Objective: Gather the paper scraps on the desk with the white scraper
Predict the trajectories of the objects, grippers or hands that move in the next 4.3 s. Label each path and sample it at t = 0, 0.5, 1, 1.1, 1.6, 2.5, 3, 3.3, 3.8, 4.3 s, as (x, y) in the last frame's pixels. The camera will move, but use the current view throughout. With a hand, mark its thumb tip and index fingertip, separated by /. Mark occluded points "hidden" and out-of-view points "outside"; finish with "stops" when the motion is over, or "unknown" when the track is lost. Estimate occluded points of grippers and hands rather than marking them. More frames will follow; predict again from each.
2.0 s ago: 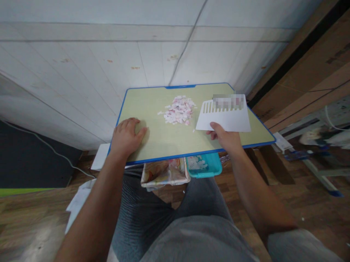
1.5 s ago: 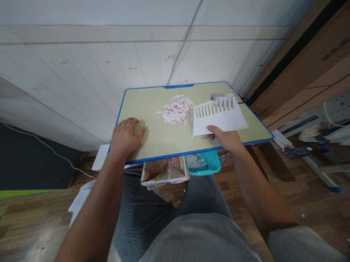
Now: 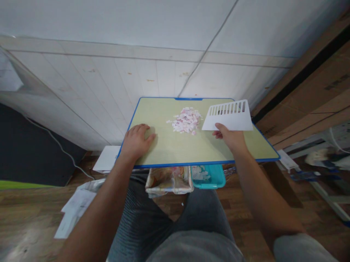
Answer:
white slotted plastic scraper: (229, 117) (215, 101) (205, 103) (199, 105) (193, 98) (195, 89) (188, 105) (191, 119) (195, 115) (209, 119)
pile of pink and white paper scraps: (187, 121) (187, 121) (185, 121) (184, 122) (180, 124) (184, 124) stops
right hand: (213, 124)/(216, 128) (210, 106)/(212, 104) (202, 106)/(205, 105) (200, 112)/(202, 109) (191, 109)/(192, 106) (194, 100)/(196, 100) (193, 109)/(190, 109) (194, 127)/(192, 124) (197, 124)/(196, 122) (198, 130)/(201, 127)

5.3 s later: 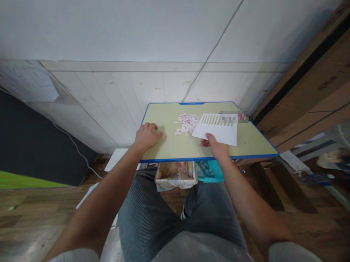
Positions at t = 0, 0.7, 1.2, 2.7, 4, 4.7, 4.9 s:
white slotted plastic scraper: (218, 128) (210, 127) (203, 126) (205, 128) (220, 128) (215, 127) (208, 125)
left hand: (160, 132)/(157, 129) (166, 118)/(168, 114) (161, 120)/(161, 118) (175, 130)/(176, 121) (208, 130)/(201, 126) (203, 130)/(196, 127) (199, 127)/(191, 125)
right hand: (204, 132)/(204, 138) (198, 135)/(200, 146) (195, 135)/(193, 141) (197, 139)/(199, 141) (221, 159)/(226, 157) (224, 157)/(229, 153) (233, 159)/(234, 158)

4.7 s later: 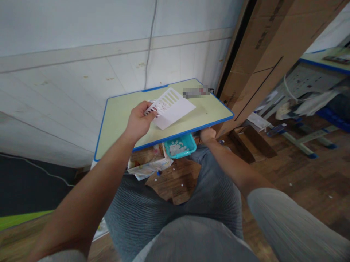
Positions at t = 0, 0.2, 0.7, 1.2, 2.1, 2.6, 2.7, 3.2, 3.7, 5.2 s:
white slotted plastic scraper: (171, 108) (164, 107) (168, 102) (151, 88) (154, 101) (154, 112) (153, 113) (154, 113) (159, 87) (157, 107)
left hand: (160, 113)/(154, 111) (156, 111)/(148, 111) (155, 104)/(151, 104) (138, 91)/(132, 90) (137, 107)/(135, 102) (139, 108)/(136, 102) (137, 108)/(136, 102) (143, 106)/(138, 102) (135, 110)/(133, 103) (136, 109)/(137, 105)
right hand: (197, 134)/(201, 130) (203, 134)/(204, 133) (161, 117)/(170, 123) (143, 108)/(154, 115) (150, 124)/(159, 127) (151, 134)/(158, 136) (150, 135)/(157, 137) (151, 136)/(159, 138) (156, 107)/(162, 113) (154, 129)/(160, 132)

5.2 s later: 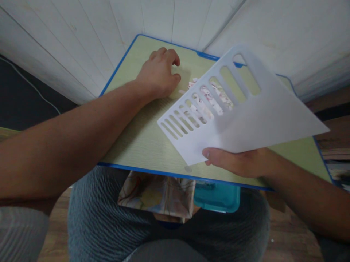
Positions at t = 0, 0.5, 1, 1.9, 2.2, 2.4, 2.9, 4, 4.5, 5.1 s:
white slotted plastic scraper: (236, 111) (230, 118) (254, 97) (253, 87) (279, 71) (264, 80) (248, 91) (269, 81) (235, 96) (207, 116)
right hand: (202, 150)/(210, 162) (198, 161)/(208, 162) (212, 132)/(222, 148) (219, 125)/(230, 133) (227, 115)/(239, 126) (221, 119)/(234, 130) (211, 130)/(224, 141) (231, 123)/(240, 113) (220, 129)/(236, 128) (202, 151)/(209, 151)

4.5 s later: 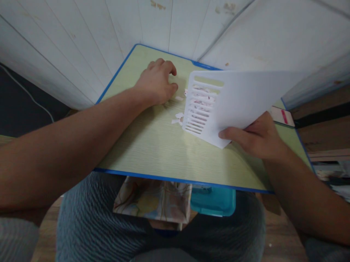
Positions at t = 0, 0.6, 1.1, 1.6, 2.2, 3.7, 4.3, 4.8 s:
white slotted plastic scraper: (227, 104) (202, 122) (189, 139) (267, 71) (266, 80) (258, 79) (249, 84) (251, 87)
left hand: (180, 90)/(182, 77) (173, 89)/(178, 77) (172, 88)/(178, 76) (173, 87)/(179, 76) (171, 87)/(176, 77) (175, 87)/(179, 77) stops
right hand: (214, 134)/(229, 133) (198, 155)/(205, 155) (196, 173)/(197, 177) (224, 110)/(237, 125) (216, 110)/(228, 123) (213, 111)/(221, 127) (210, 113)/(221, 130) (212, 115)/(224, 127)

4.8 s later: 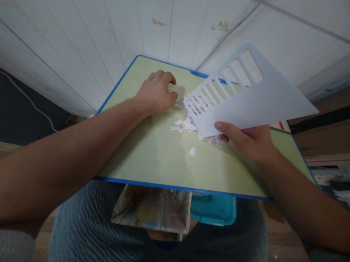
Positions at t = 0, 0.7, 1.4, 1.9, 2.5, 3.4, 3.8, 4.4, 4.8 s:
white slotted plastic scraper: (246, 97) (243, 96) (236, 92) (220, 103) (241, 103) (213, 143) (212, 143) (214, 139) (214, 147)
right hand: (210, 122)/(223, 134) (206, 123)/(217, 140) (197, 118)/(204, 136) (195, 131)/(205, 146) (210, 138)/(213, 149) (220, 175)/(227, 178) (221, 171)/(227, 175) (221, 164)/(230, 167) (227, 172)/(236, 178)

